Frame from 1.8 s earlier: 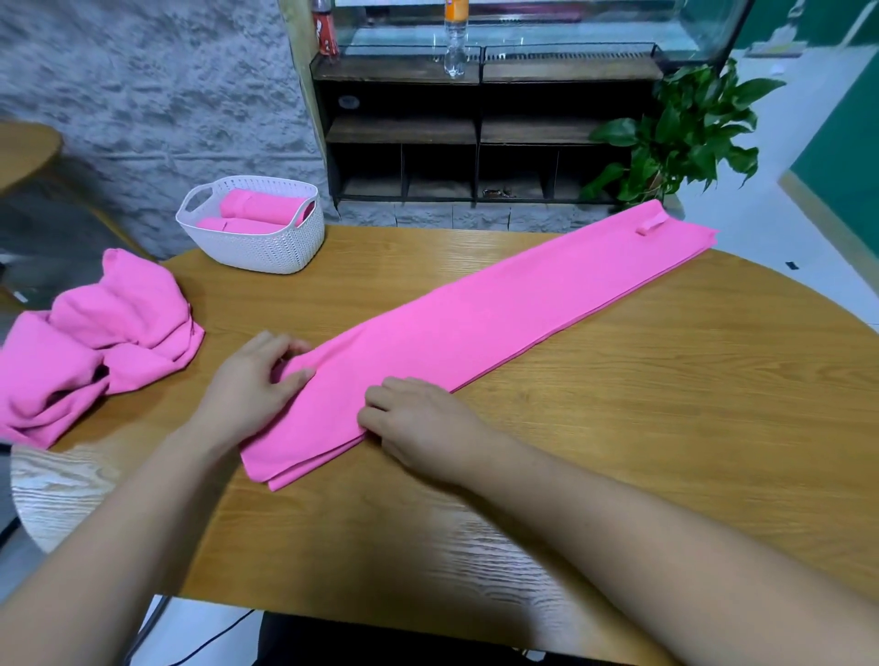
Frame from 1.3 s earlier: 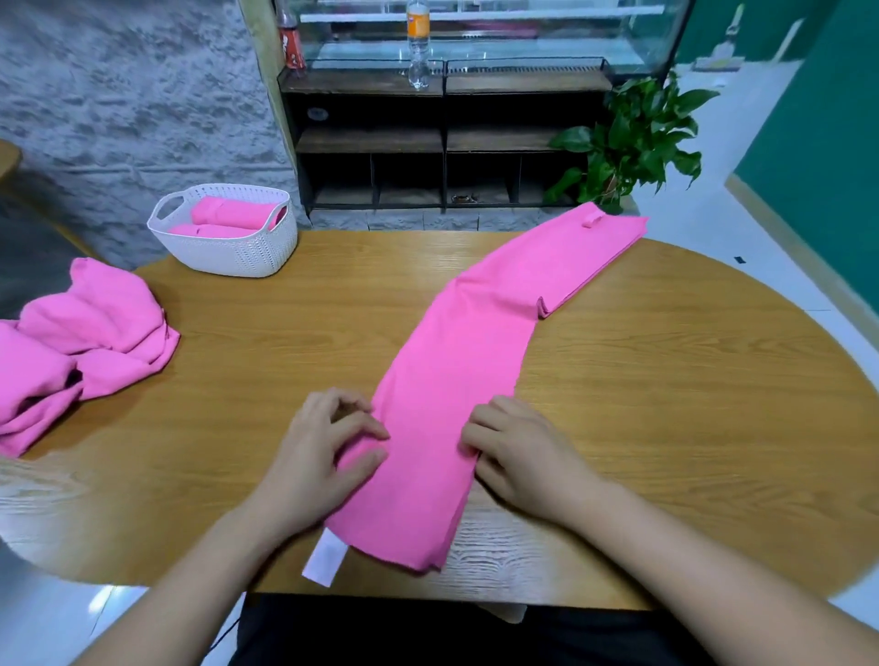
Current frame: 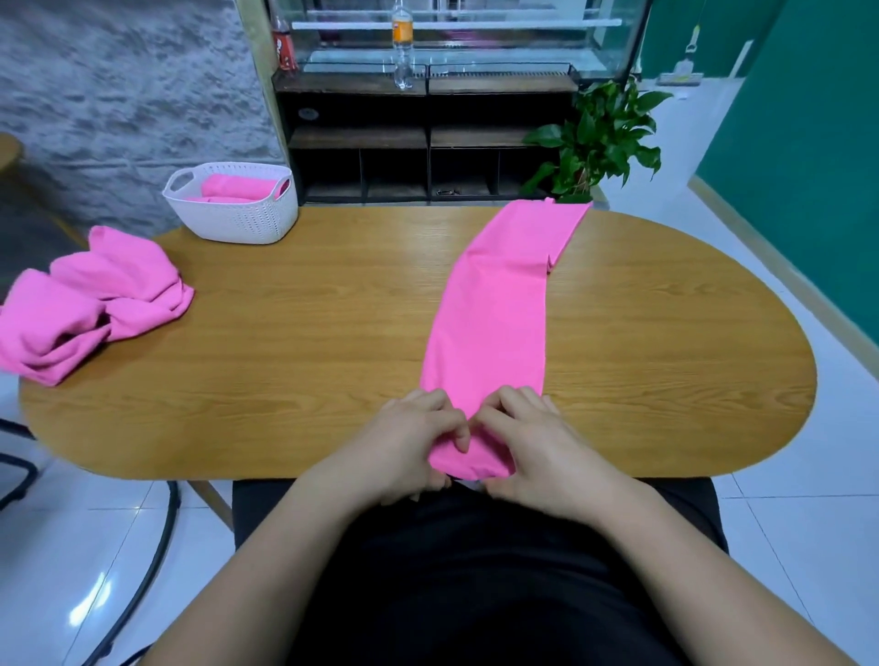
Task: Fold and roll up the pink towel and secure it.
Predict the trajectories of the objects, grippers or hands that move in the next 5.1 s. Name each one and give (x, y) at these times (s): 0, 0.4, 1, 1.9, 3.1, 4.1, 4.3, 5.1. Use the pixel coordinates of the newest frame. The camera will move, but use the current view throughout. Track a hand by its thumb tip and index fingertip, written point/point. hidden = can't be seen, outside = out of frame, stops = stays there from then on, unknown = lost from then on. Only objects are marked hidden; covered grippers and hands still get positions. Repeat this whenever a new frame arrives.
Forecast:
pink towel: (492, 327) (497, 322) (505, 325) (508, 324) (512, 321) (517, 320) (518, 319) (509, 318)
left hand: (443, 479)/(464, 445) (453, 456)/(454, 444) (449, 409)/(432, 393) (455, 460)/(459, 424) (473, 417)/(456, 399) (477, 401)/(462, 397) (474, 414)/(459, 387) (466, 384)/(465, 386)
right hand: (479, 492)/(475, 437) (491, 452)/(504, 455) (500, 411)/(513, 416) (494, 460)/(498, 432) (490, 427)/(496, 404) (503, 431)/(516, 409) (513, 405)/(523, 400) (519, 399)/(522, 385)

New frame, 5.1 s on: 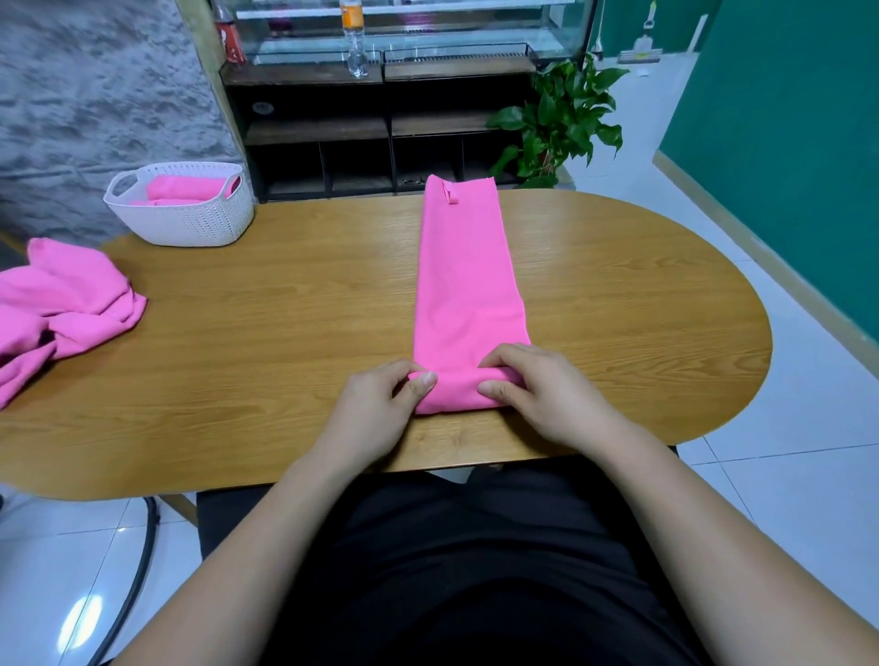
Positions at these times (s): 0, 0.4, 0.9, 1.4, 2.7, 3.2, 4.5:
pink towel: (468, 305) (468, 296) (466, 292) (466, 305) (455, 308) (452, 318) (449, 331)
left hand: (430, 375)/(430, 377) (444, 393)/(431, 368) (435, 375)/(426, 349) (429, 370)/(419, 363) (447, 378)/(435, 350) (439, 368)/(428, 352) (442, 383)/(427, 355)
right hand: (483, 385)/(486, 372) (479, 360)/(484, 360) (470, 374)/(477, 350) (474, 365)/(475, 366) (475, 348)/(476, 340) (461, 371)/(474, 356) (463, 368)/(463, 337)

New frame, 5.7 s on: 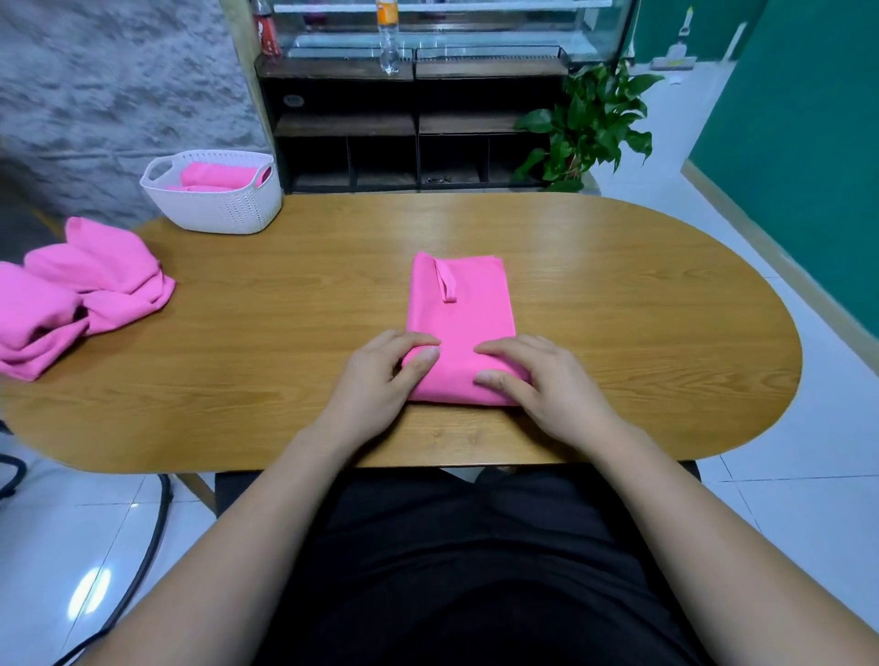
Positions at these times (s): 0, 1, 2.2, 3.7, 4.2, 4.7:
pink towel: (460, 341) (458, 335) (449, 346) (425, 363) stops
left hand: (433, 353)/(437, 342) (420, 341)/(432, 335) (428, 344)/(426, 343) (411, 337)/(431, 334) (411, 342)/(417, 334) (374, 285)/(366, 303)
right hand: (481, 374)/(480, 351) (467, 349)/(459, 340) (439, 360)/(450, 353) (445, 334)/(459, 344) stops

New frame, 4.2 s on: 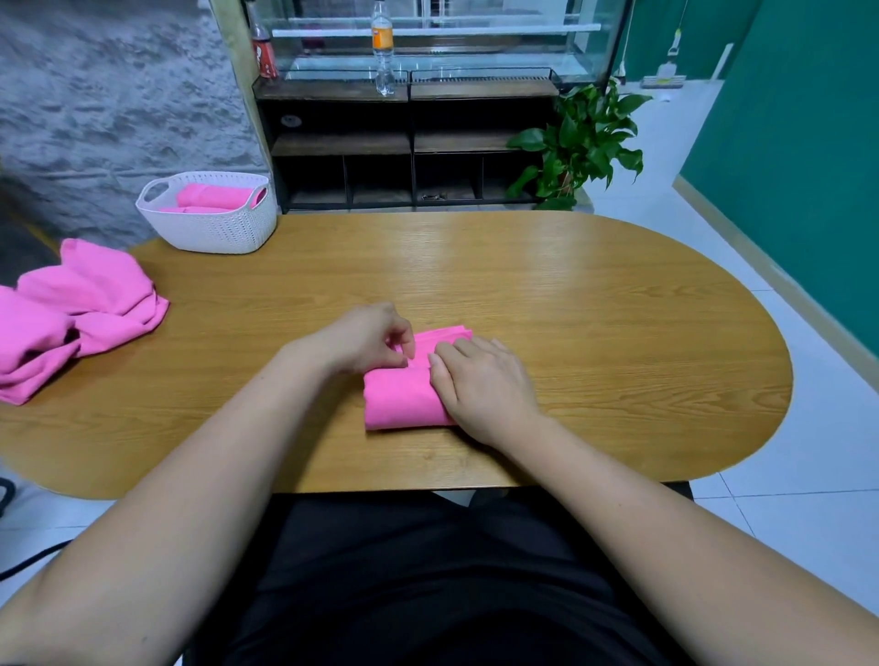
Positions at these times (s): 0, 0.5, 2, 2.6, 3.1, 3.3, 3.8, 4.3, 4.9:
pink towel: (415, 382) (414, 380) (410, 353) (411, 343) (403, 330) (405, 306) (453, 253) (455, 262) (457, 267)
left hand: (402, 362)/(408, 354) (365, 305)/(357, 323) (391, 309)/(383, 335) (389, 296)/(390, 322) (401, 282)/(392, 312) (397, 251)/(398, 284) (413, 270)/(401, 246) (422, 268)/(421, 244) (407, 261)/(403, 257)
right hand: (441, 354)/(453, 368) (439, 353)/(452, 367) (409, 317)/(431, 328) (405, 305)/(416, 304) (427, 358)/(418, 294) (430, 330)/(418, 274) (435, 261)/(455, 246) (438, 265)/(448, 258) (438, 272)/(453, 259)

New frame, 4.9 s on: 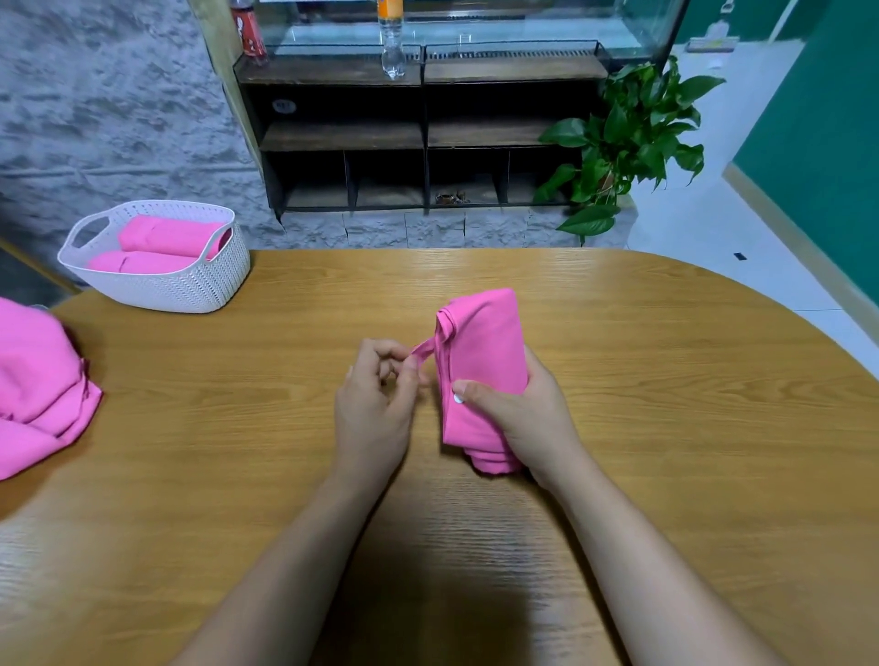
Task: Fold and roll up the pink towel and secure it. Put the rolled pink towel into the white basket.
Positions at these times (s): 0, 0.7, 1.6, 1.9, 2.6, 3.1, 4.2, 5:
pink towel: (483, 373) (475, 367) (492, 351) (457, 362) (432, 428) (432, 415) (327, 320) (124, 196)
left hand: (412, 361)/(407, 359) (339, 347)/(344, 373) (357, 365)/(407, 361) (406, 365)/(399, 337) (464, 449)/(455, 376) (441, 473)/(434, 384) (303, 343)/(284, 272) (44, 182)/(66, 199)
right hand: (456, 387)/(477, 355) (457, 393)/(491, 338) (467, 375)/(510, 331) (452, 412)/(475, 310) (460, 465)/(447, 402) (460, 458)/(462, 398) (344, 375)/(347, 265) (150, 224)/(146, 165)

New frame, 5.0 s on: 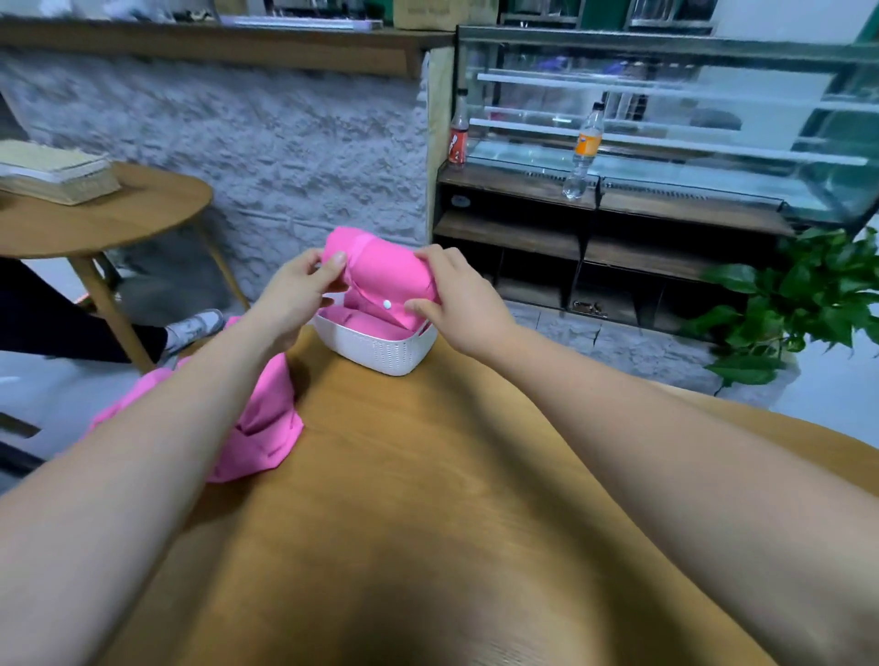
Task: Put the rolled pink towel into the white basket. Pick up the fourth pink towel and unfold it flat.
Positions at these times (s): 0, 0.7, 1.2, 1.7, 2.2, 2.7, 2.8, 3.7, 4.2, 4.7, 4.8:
pink towel: (383, 275) (366, 306) stops
pink towel: (233, 419) (233, 419) (233, 419) (233, 419) (210, 427) (279, 443) (303, 450) (590, 536) (655, 584) (723, 553) (747, 549)
left hand: (342, 256)/(346, 269) (325, 309)/(331, 273) (310, 300)/(327, 286) (292, 347)/(266, 319) (290, 422)/(267, 393) (366, 454)/(341, 417) (392, 463)/(366, 422) (710, 606)/(665, 529) (726, 466)/(736, 390) (814, 322)/(843, 327) (861, 287)/(873, 299)
right hand: (407, 306)/(419, 259) (394, 322)/(395, 289) (402, 333)/(394, 289) (388, 356)/(403, 292) (411, 459)/(426, 391) (481, 496)/(497, 438) (495, 498)/(508, 442) (673, 523)/(674, 524) (794, 471)/(815, 456) outside outside

